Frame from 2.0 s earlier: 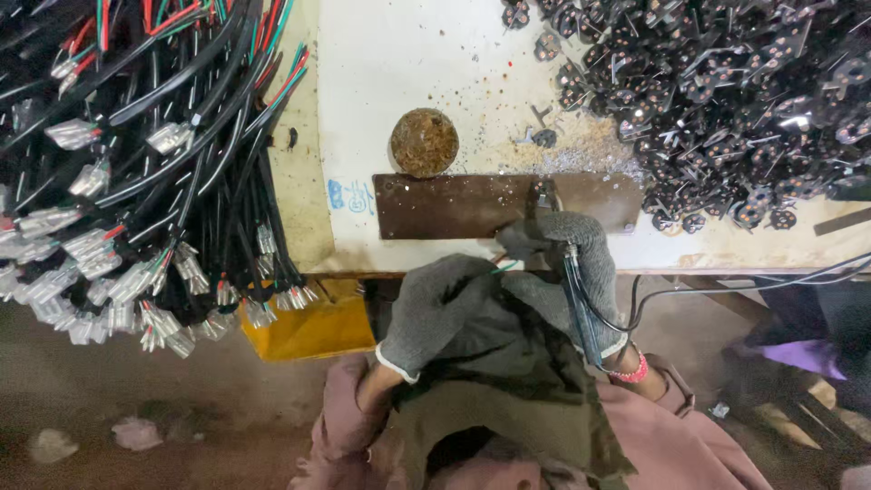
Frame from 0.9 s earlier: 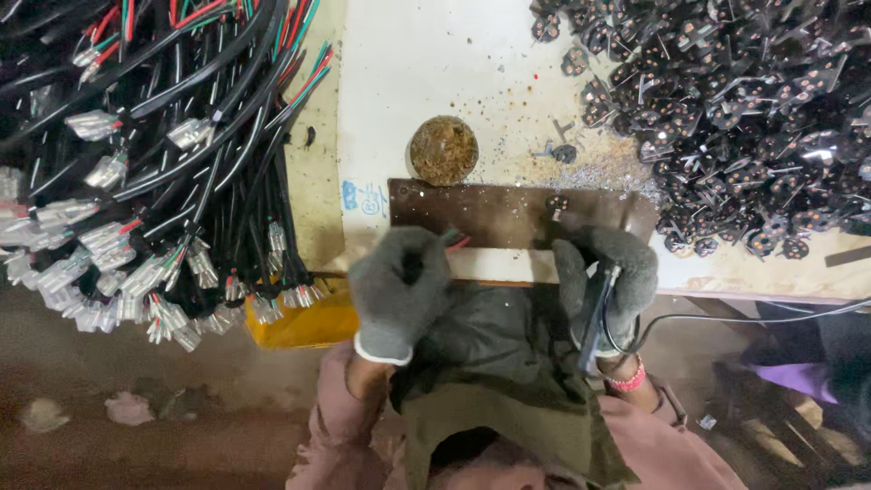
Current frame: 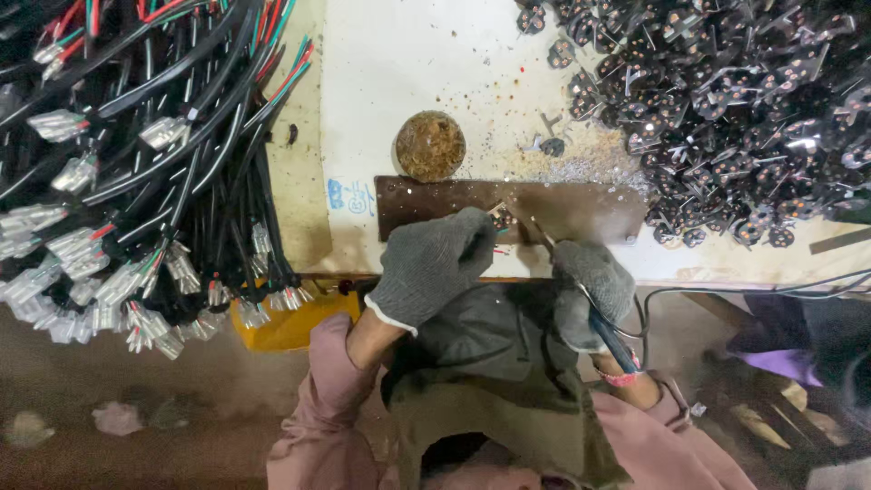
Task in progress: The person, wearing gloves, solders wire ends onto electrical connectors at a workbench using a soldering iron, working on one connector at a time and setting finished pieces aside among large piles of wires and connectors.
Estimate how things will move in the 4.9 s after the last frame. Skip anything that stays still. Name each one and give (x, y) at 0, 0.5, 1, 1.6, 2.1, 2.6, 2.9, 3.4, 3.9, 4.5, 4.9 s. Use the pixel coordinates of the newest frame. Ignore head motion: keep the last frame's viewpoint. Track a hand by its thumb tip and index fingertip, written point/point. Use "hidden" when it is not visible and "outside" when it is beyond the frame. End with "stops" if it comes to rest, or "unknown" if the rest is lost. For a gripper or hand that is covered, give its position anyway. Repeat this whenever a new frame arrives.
soldering iron with blue handle: (582, 295) (559, 295) (560, 296) (542, 292) (557, 291) (562, 292) (550, 298) (558, 292) (613, 302) (575, 276) (535, 306)
black cable with red and green wire ends: (493, 246) (496, 243) (496, 241) (496, 235) (498, 240) (502, 243) (498, 242) (498, 238) stops
right hand: (550, 276)/(563, 247) (530, 278)/(539, 253) (530, 279)/(540, 258) (520, 283)/(517, 262) (526, 282)/(534, 262) (534, 277)/(540, 259) (523, 286)/(531, 264) (530, 277)/(539, 263) (582, 271)/(591, 255) (524, 243)/(545, 231) (510, 286)/(504, 264)

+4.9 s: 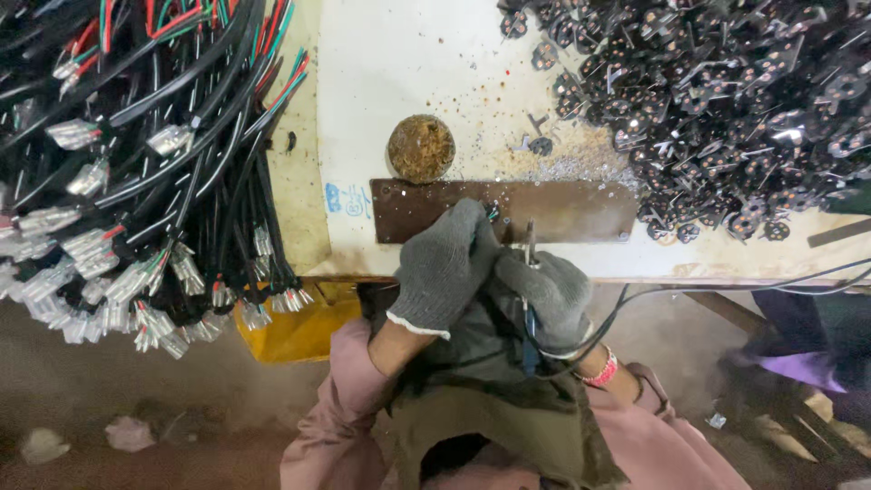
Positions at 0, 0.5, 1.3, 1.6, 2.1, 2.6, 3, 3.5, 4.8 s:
soldering iron with blue handle: (528, 299) (567, 282) (575, 272) (570, 271) (579, 273) (593, 270) (581, 263) (539, 272) (567, 278)
black cable with red and green wire ends: (490, 227) (494, 250) (496, 244) (495, 241) (502, 246) (474, 227) (373, 164) (489, 264) (484, 260)
small round black connector: (493, 212) (497, 224) (495, 220) (499, 222) (500, 229) (471, 217) (366, 122) (485, 237) (483, 236)
left hand: (489, 233)/(481, 230) (479, 267)/(483, 248) (483, 260)/(485, 243) (484, 269)/(488, 244) (496, 259)/(493, 248) (469, 239)/(463, 228) (390, 158)/(382, 153) (484, 278)/(484, 267) (479, 270)/(473, 261)
right hand: (504, 281)/(496, 259) (506, 261)/(545, 229) (516, 254)/(550, 220) (513, 257)/(547, 223) (520, 261)/(553, 225) (534, 244)/(579, 225) (531, 239)/(544, 218) (516, 255)/(508, 231) (515, 280)/(532, 255)

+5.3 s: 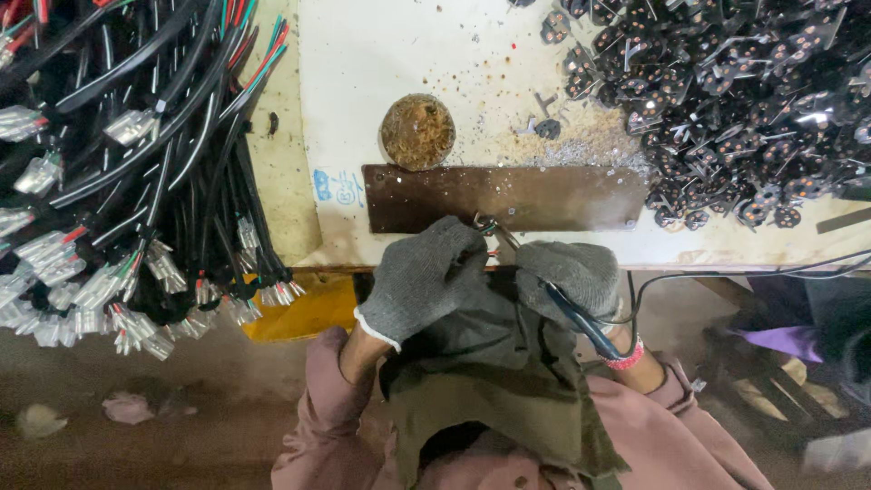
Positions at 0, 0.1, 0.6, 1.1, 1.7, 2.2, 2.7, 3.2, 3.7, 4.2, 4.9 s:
soldering iron with blue handle: (555, 293) (545, 301) (552, 296) (552, 290) (640, 278) (561, 294) (554, 290) (600, 275) (579, 274) (547, 230) (578, 274)
right hand: (524, 285)/(525, 262) (522, 287)/(523, 263) (522, 283)/(520, 262) (521, 285)/(519, 261) (588, 243)/(594, 237) (521, 269)/(530, 252) (520, 273)/(525, 254) (610, 249)/(578, 240) (540, 235)/(541, 221) (492, 222)/(519, 184) (533, 240)/(550, 231)

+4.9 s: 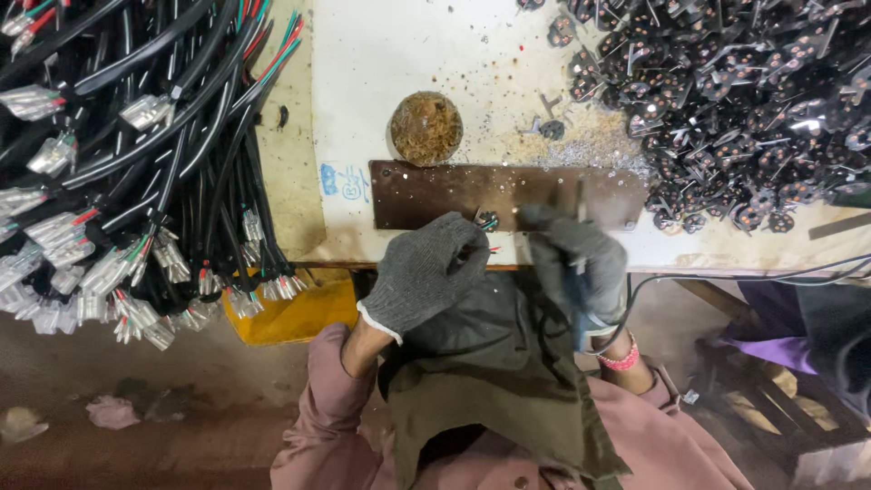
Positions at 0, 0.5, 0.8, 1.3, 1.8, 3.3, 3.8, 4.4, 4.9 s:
soldering iron with blue handle: (580, 269) (541, 266) (552, 264) (540, 264) (551, 259) (560, 292) stops
black cable with red and green wire ends: (487, 246) (492, 249) (493, 244) (501, 248) (497, 229) (495, 227) stops
left hand: (481, 255)/(474, 242) (486, 263)/(479, 240) (482, 249)/(486, 234) (495, 251)/(493, 235) (490, 236)/(487, 217) (493, 232)/(487, 222) stops
right hand: (536, 236)/(553, 227) (499, 247)/(513, 219) (504, 241)/(516, 219) (522, 236)/(520, 215) (506, 237)/(522, 210) (529, 275)/(533, 257) stops

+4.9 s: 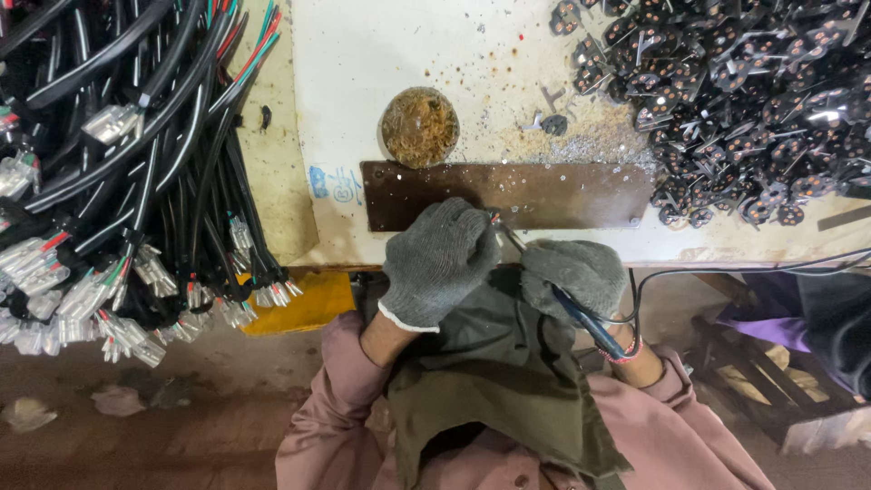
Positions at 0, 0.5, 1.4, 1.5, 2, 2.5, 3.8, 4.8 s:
soldering iron with blue handle: (561, 293) (559, 285) (560, 293) (570, 289) (626, 267) (621, 273) (605, 283) (622, 246)
black cable with red and green wire ends: (493, 223) (491, 223) (493, 222) (491, 221) (455, 221) (441, 234) (510, 233) hidden
small round black connector: (495, 216) (493, 216) (497, 217) (496, 216) (460, 216) (457, 217) (515, 224) hidden
small round black connector: hidden hidden hidden hidden hidden (562, 204) (529, 188) (529, 188)
left hand: (487, 232)/(481, 227) (489, 234)/(481, 228) (487, 231)/(479, 227) (489, 232)/(480, 226) (450, 224)/(448, 229) (447, 224)/(444, 231) (505, 235)/(495, 235) (587, 233)/(618, 187)
right hand: (530, 275)/(533, 258) (528, 275)/(534, 254) (531, 285)/(527, 262) (536, 279)/(541, 259) (567, 231)/(595, 191) (550, 221)/(590, 186) (558, 246)/(552, 237) (594, 208)/(625, 188)

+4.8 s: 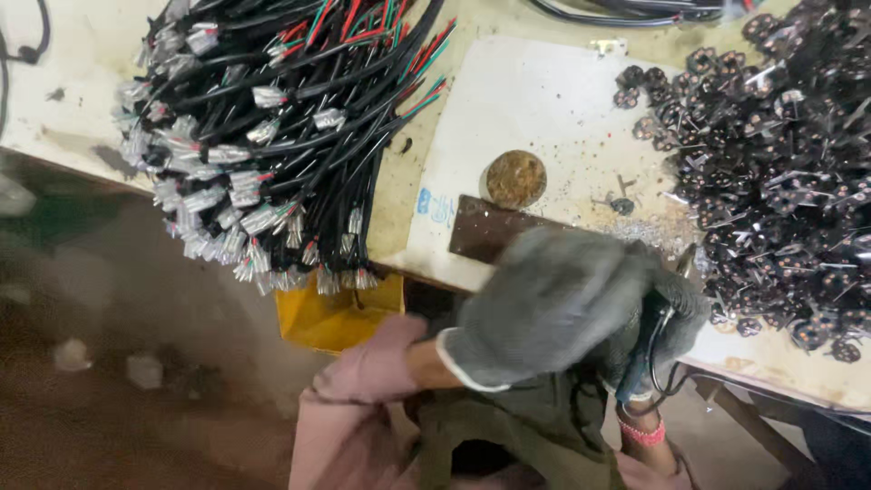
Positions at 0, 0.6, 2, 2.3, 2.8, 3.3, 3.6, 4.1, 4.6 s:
soldering iron with blue handle: (659, 327) (648, 326) (609, 349) (607, 350) (603, 349) (618, 343) (621, 342) (608, 309) (604, 362)
small round black connector: (584, 253) (584, 253) (584, 253) (584, 253) (584, 253) (584, 253) (584, 253) (578, 257) (562, 264)
black cable with red and green wire ends: hidden (551, 303) (533, 307) (532, 308) (537, 319) (544, 321) (509, 272) (523, 269) (553, 274)
left hand: (628, 256)/(656, 222) (475, 362)/(482, 303) (528, 315)/(531, 309) (529, 317)/(532, 307) (523, 329)/(528, 318) (531, 332)/(537, 324) (507, 282)/(498, 277) (513, 270)/(511, 261) (550, 279)/(544, 271)
right hand: (638, 288)/(668, 276) (631, 317)/(640, 297) (543, 319)/(583, 297) (545, 321)/(566, 303) (548, 341)/(585, 310) (552, 332)/(594, 299) (579, 292)/(612, 290) (575, 274)/(601, 261) (584, 342)/(591, 321)

